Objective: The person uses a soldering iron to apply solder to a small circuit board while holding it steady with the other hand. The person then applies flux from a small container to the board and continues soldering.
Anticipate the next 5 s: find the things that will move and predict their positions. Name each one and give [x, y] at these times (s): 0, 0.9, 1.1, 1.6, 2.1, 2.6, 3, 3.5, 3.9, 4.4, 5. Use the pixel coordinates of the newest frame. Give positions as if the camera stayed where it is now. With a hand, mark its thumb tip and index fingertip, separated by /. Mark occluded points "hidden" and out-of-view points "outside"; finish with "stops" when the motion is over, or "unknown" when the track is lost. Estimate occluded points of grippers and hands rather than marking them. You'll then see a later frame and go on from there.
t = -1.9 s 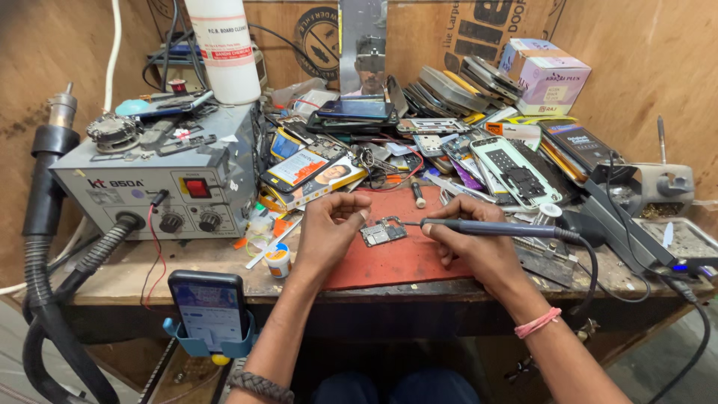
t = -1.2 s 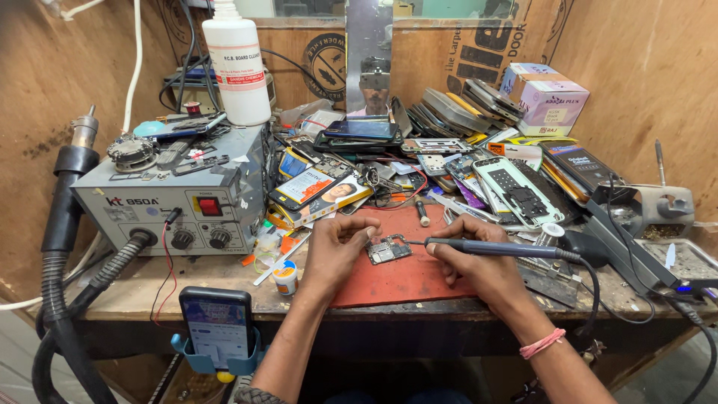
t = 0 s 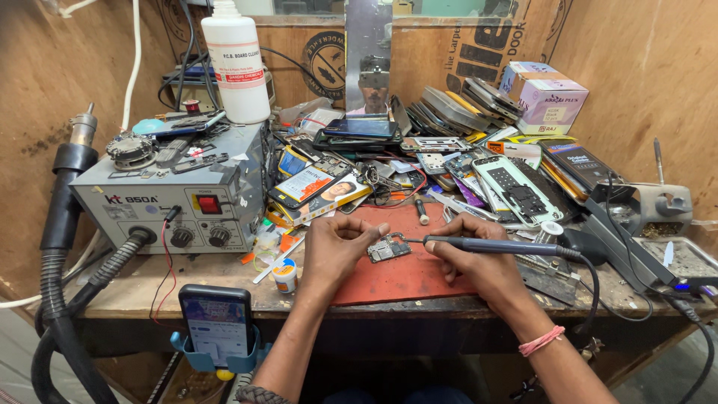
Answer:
left hand: [382, 229]/[374, 235] [372, 227]/[375, 220] [375, 228]/[376, 221] [391, 233]/[387, 233] [377, 229]/[382, 226] [402, 259]/[380, 240] [385, 247]/[379, 225] [373, 230]/[380, 224] [380, 243]/[383, 226] [374, 240]/[382, 224] [375, 240]/[383, 225]

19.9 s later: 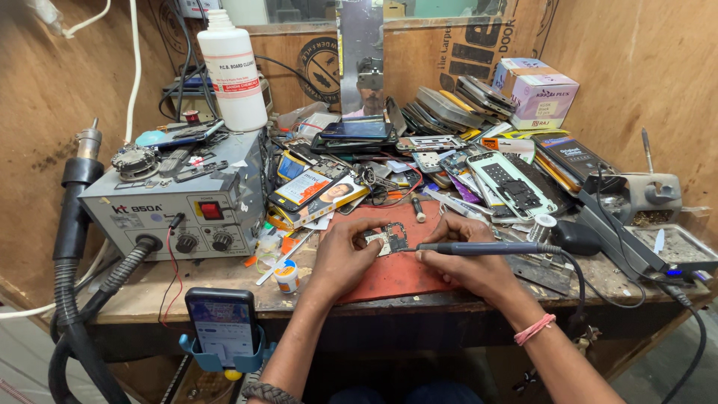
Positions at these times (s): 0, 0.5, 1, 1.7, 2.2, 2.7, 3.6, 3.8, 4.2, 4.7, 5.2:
blue-grey soldering iron: [484, 248] [484, 248] [484, 246] [483, 247] [483, 247] [488, 245] [484, 243] [483, 244] [483, 243] [499, 242] [495, 242]
right hand: [419, 254]/[431, 252] [419, 253]/[433, 251] [421, 252]/[433, 250] [419, 252]/[433, 251] [419, 252]/[432, 250] [421, 245]/[428, 236] [427, 247]/[433, 249] [426, 248]/[433, 249] [425, 240]/[426, 238] [441, 237]/[445, 244] [437, 238]/[442, 246]

